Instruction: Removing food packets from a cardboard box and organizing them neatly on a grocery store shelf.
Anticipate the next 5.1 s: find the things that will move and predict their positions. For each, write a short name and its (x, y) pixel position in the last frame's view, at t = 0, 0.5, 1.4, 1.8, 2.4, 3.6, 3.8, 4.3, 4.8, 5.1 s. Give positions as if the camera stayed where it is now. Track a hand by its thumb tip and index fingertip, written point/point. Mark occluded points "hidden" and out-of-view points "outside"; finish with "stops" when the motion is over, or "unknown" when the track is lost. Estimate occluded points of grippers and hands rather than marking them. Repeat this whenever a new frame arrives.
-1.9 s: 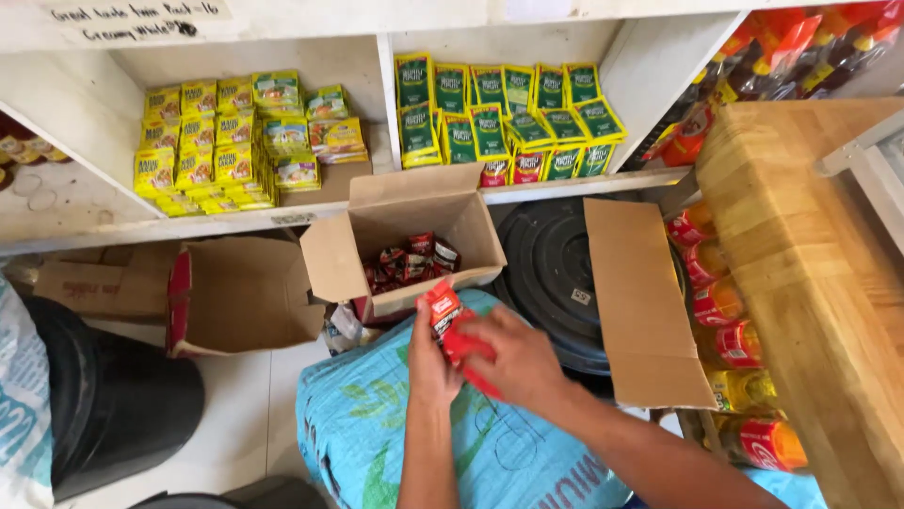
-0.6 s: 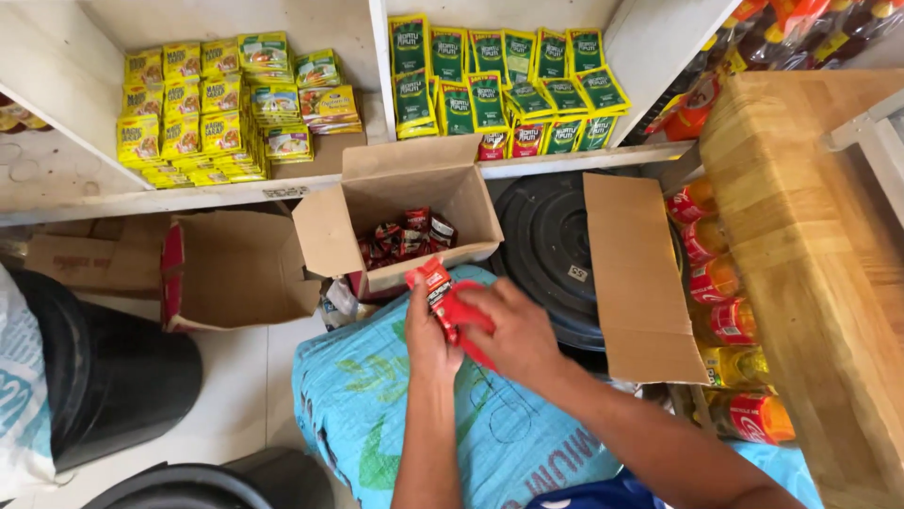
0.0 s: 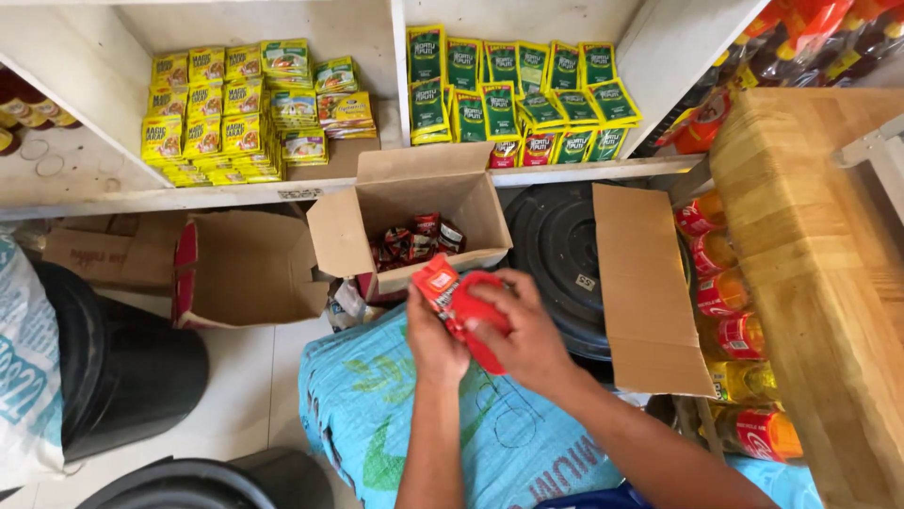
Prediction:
red cloth: (482, 317) (503, 328) (483, 291) (484, 312) (500, 314) (501, 366) (480, 310) (487, 314) (465, 323) (467, 308)
red coffee sachet pack: (439, 291) (453, 308) (469, 327) (464, 318) (481, 338) (445, 300) (444, 278) (451, 289) (438, 284) (443, 311)
left hand: (404, 280)/(439, 275) (411, 279)/(426, 271) (439, 279)/(459, 304) (442, 269)/(463, 293) (468, 288)/(478, 308) (403, 284)/(430, 286) (431, 279)/(448, 276) (451, 286)/(468, 285) (419, 287)/(435, 255) (432, 285)/(451, 255)
right hand: (472, 325)/(471, 293) (492, 320)/(491, 294) (476, 302)/(470, 281) (478, 323)/(472, 300) (489, 309)/(484, 289) (481, 355)/(475, 340) (483, 318)/(471, 283) (487, 301)/(481, 273) (466, 330)/(457, 299) (467, 308)/(455, 277)

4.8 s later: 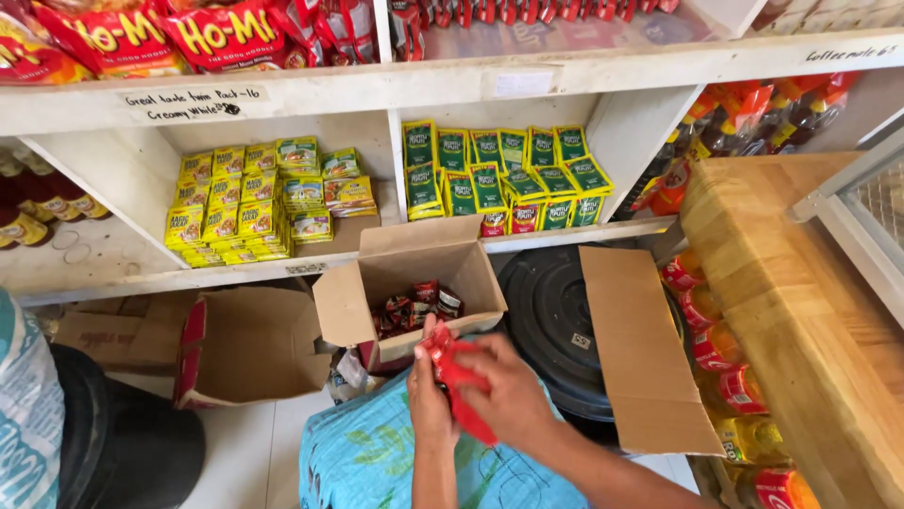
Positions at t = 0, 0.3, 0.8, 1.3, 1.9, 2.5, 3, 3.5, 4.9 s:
red cloth: (465, 385) (466, 369) (470, 402) (475, 374) (476, 407) (465, 397) (481, 367) (474, 376) (470, 395)
red coffee sachet pack: (438, 346) (443, 373) (441, 347) (457, 390) (441, 352) (435, 345) (460, 378) (453, 368) (445, 359)
left hand: (420, 350)/(434, 319) (433, 348)/(450, 318) (414, 339)/(436, 324) (432, 332)/(457, 330) (426, 351)/(426, 337) (414, 344)/(428, 343) (453, 353)/(467, 334) (449, 349)/(458, 321) (430, 346)/(449, 337)
right hand: (466, 392)/(456, 361) (466, 369)/(453, 339) (459, 398)/(451, 374) (465, 368)/(460, 342) (468, 403)/(458, 380) (458, 398)/(450, 371) (481, 352)/(474, 328) (473, 361)/(468, 336) (474, 410)/(460, 369)

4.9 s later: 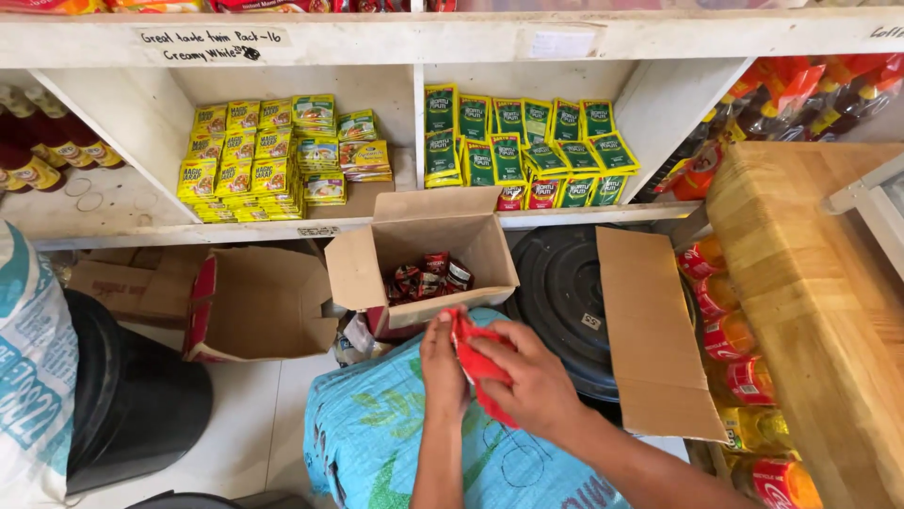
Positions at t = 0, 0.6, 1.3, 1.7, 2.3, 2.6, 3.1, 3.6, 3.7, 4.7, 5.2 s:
red cloth: (483, 368) (479, 353) (541, 358) (579, 332) (537, 63) (542, 59) (547, 44) (544, 54) (542, 57) (493, 324) (505, 287)
red coffee sachet pack: (458, 331) (453, 321) (477, 307) (516, 265) outside outside outside outside outside hidden hidden
open cardboard box of red sachets: (431, 262) (431, 262) (431, 262) (431, 262) (431, 262) (431, 262) (431, 262) (431, 262) (431, 262) (422, 267) (417, 275)
left hand: (443, 317)/(463, 309) (439, 318)/(453, 315) (436, 282)/(452, 287) (481, 225)/(471, 258) (506, 23)/outside (499, 23)/outside (502, 15)/outside (502, 30)/outside (501, 31)/outside (425, 315)/(419, 320) (416, 323)/(412, 334)
right hand: (486, 383)/(474, 341) (484, 367)/(467, 334) (530, 319)/(529, 325) (567, 292)/(544, 283) outside (501, 0)/outside outside outside outside (487, 328)/(492, 310) (498, 286)/(503, 272)

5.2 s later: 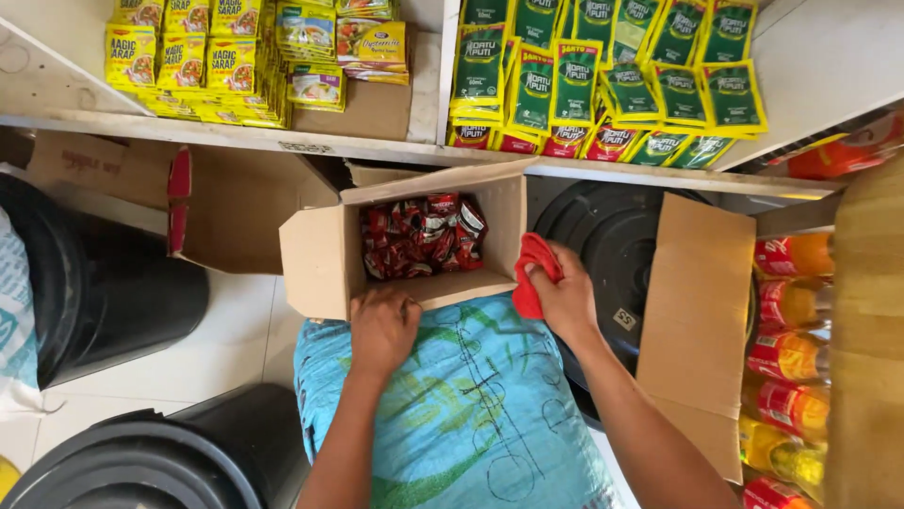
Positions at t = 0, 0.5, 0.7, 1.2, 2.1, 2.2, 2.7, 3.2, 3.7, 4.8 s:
red cloth: (533, 271) (509, 227) (513, 222) (506, 222) (504, 328) (507, 359) (488, 421) (479, 444) (476, 438) (463, 466)
red coffee sachet pack: hidden hidden hidden hidden (469, 323) (466, 357) (462, 347) (458, 365) (458, 374) (448, 344)
open cardboard box of red sachets: (422, 238) (420, 205) (426, 199) (434, 216) (427, 225) stops
left hand: (414, 301)/(409, 309) (404, 218)/(400, 221) (395, 204)/(391, 209) (426, 226)/(423, 205) (483, 357)/(455, 302) (435, 337)/(465, 304) (455, 365)/(469, 328) (441, 386)/(465, 346) (438, 393)/(464, 353) (412, 353)/(453, 338)
right hand: (524, 270)/(534, 250) (507, 229)/(512, 206) (512, 227)/(516, 204) (502, 231)/(504, 207) (494, 329)/(505, 318) (496, 361)/(508, 352) (482, 408)/(478, 376) (468, 434)/(468, 416) (463, 432)/(455, 412) (454, 460)/(448, 437)

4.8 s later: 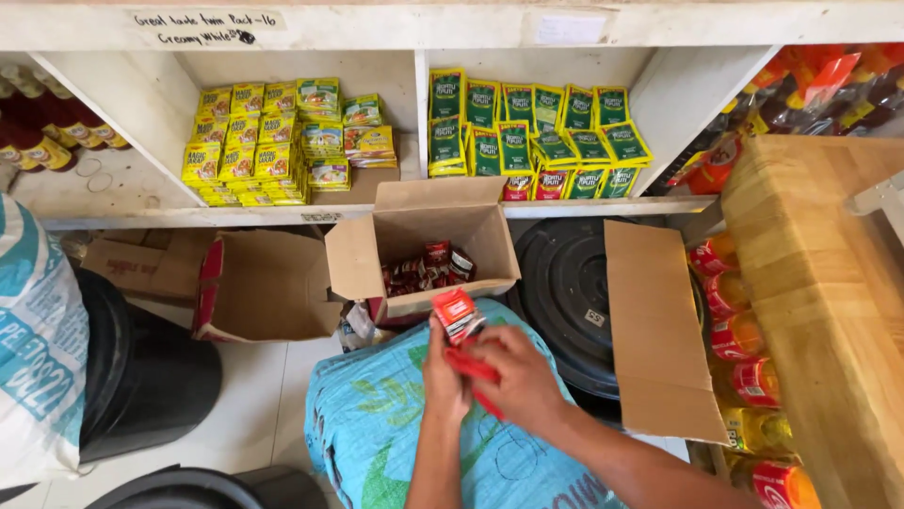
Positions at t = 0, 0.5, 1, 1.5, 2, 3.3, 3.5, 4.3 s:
red cloth: (477, 376) (487, 374) (489, 354) (498, 340) (487, 385) (497, 387) (505, 363) (527, 386)
red coffee sachet pack: (458, 317) (460, 319) (475, 320) (481, 350) (465, 326) (474, 329) (476, 336) (465, 335)
left hand: (431, 324)/(461, 315) (438, 328)/(465, 310) (444, 341)/(489, 311) (459, 338)/(482, 310) (418, 336)/(462, 303) (414, 339)/(468, 308) (423, 343)/(463, 309) (438, 336)/(441, 322)
right hand: (470, 374)/(464, 353) (487, 380)/(481, 352) (489, 360)/(480, 326) (494, 338)/(489, 308) (485, 387)/(474, 363) (488, 383)/(490, 366) (493, 355)/(494, 338) (524, 360)/(520, 346)

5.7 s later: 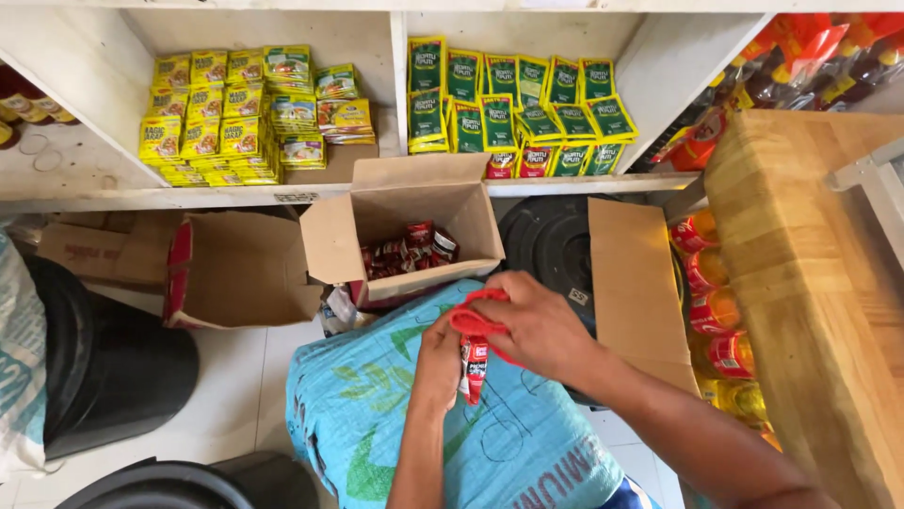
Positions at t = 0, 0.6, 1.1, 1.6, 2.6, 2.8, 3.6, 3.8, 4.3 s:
red cloth: (480, 318) (490, 326) (482, 346) (478, 360) (461, 347) (460, 341) (472, 336) (465, 355) (492, 396)
red coffee sachet pack: (473, 366) (469, 362) (458, 347) (447, 326) (435, 311) (447, 344) (452, 347) (440, 342) (421, 322)
left hand: (459, 311)/(481, 322) (448, 306)/(473, 322) (436, 303)/(464, 308) (414, 305)/(443, 313) (416, 304)/(450, 304) (418, 314)/(447, 308) (427, 307)/(455, 303) (414, 302)/(440, 309) (378, 305)/(401, 291)
right hand: (481, 335)/(472, 308) (484, 341)/(483, 328) (484, 368)/(469, 342) (476, 370)/(456, 337) (456, 345)/(439, 315) (449, 330)/(438, 302) (457, 334)/(467, 325) (457, 354)/(466, 350) (479, 386)/(478, 375)

